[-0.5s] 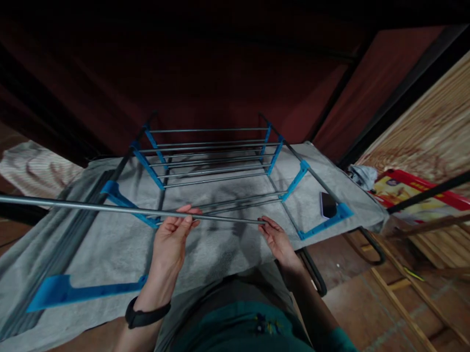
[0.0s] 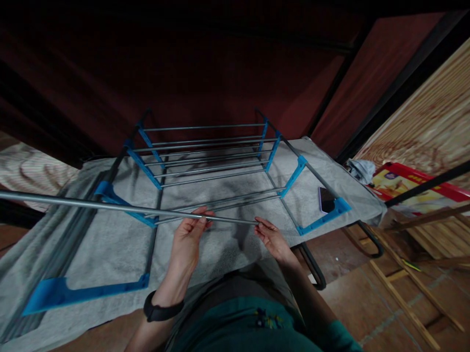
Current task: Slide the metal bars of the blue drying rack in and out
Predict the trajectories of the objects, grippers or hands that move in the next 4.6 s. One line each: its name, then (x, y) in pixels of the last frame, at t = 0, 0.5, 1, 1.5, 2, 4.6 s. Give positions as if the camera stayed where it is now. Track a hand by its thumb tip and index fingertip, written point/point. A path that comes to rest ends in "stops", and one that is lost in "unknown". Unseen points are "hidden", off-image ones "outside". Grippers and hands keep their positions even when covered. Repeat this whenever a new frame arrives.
gray metal rack bar: (140, 209) (97, 139) (237, 158) (222, 214) (219, 225) (232, 223)
left hand: (208, 216)/(205, 212) (211, 217)/(211, 216) (204, 224)/(206, 219) (204, 230)/(201, 228) (202, 237)/(202, 234) unknown
right hand: (260, 225)/(258, 220) (251, 230)/(250, 226) (255, 219)/(254, 216) (267, 201)/(266, 197) (281, 197)/(282, 198) (285, 206)/(289, 214)

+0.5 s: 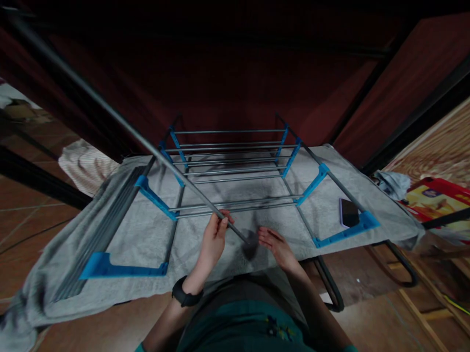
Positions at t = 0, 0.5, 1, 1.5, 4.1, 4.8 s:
gray metal rack bar: (143, 140) (257, 162) (238, 215) (234, 225) (246, 225) (231, 227)
left hand: (229, 216)/(229, 216) (222, 222)/(223, 218) (220, 229)/(217, 227) (217, 235)/(217, 233) unknown
right hand: (265, 234)/(264, 230) (270, 223)/(269, 220) (284, 207)/(282, 202) (298, 204)/(299, 206) (302, 214)/(305, 222) (302, 217)/(305, 220)

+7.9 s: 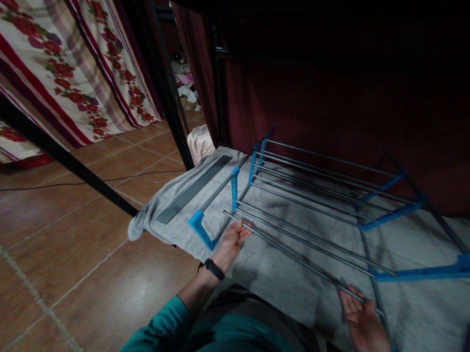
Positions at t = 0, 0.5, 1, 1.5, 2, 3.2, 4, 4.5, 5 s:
gray metal rack bar: (292, 255) (280, 243) (277, 240) (276, 238) (273, 236) (277, 238) (293, 253) stops
left hand: (243, 220)/(244, 224) (235, 220)/(238, 218) stops
right hand: (365, 299)/(360, 297) (372, 291)/(368, 291) (385, 298)/(379, 291) (386, 296)/(384, 292) (383, 293)/(386, 295) (382, 296)/(386, 298) (380, 307)/(388, 310) (382, 310)/(389, 313) (369, 313)/(379, 308)

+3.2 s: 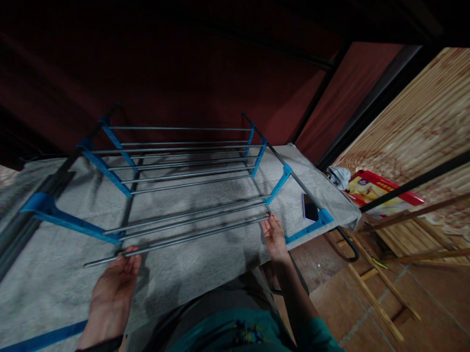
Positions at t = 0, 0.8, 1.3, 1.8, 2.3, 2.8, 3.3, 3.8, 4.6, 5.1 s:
gray metal rack bar: (187, 238) (211, 237) (211, 236) (209, 235) (210, 236) (209, 233) (193, 232) (189, 234) (196, 231) (197, 230)
left hand: (129, 260)/(123, 254) (115, 258)/(110, 263) (110, 251)/(109, 267) (116, 247)/(110, 260) (116, 247)/(113, 255) (120, 250)/(117, 252) (130, 257)/(122, 254) (136, 256)/(130, 251) (149, 251)/(142, 251) (146, 252)/(142, 250)
right hand: (270, 217)/(273, 217) (274, 223)/(277, 221) (276, 223)/(279, 221) (271, 231)/(274, 224) (272, 224)/(272, 217) (266, 221)/(271, 224) (258, 211)/(261, 213) (259, 208)/(262, 215) (254, 213)/(259, 209) (261, 208)/(259, 210)

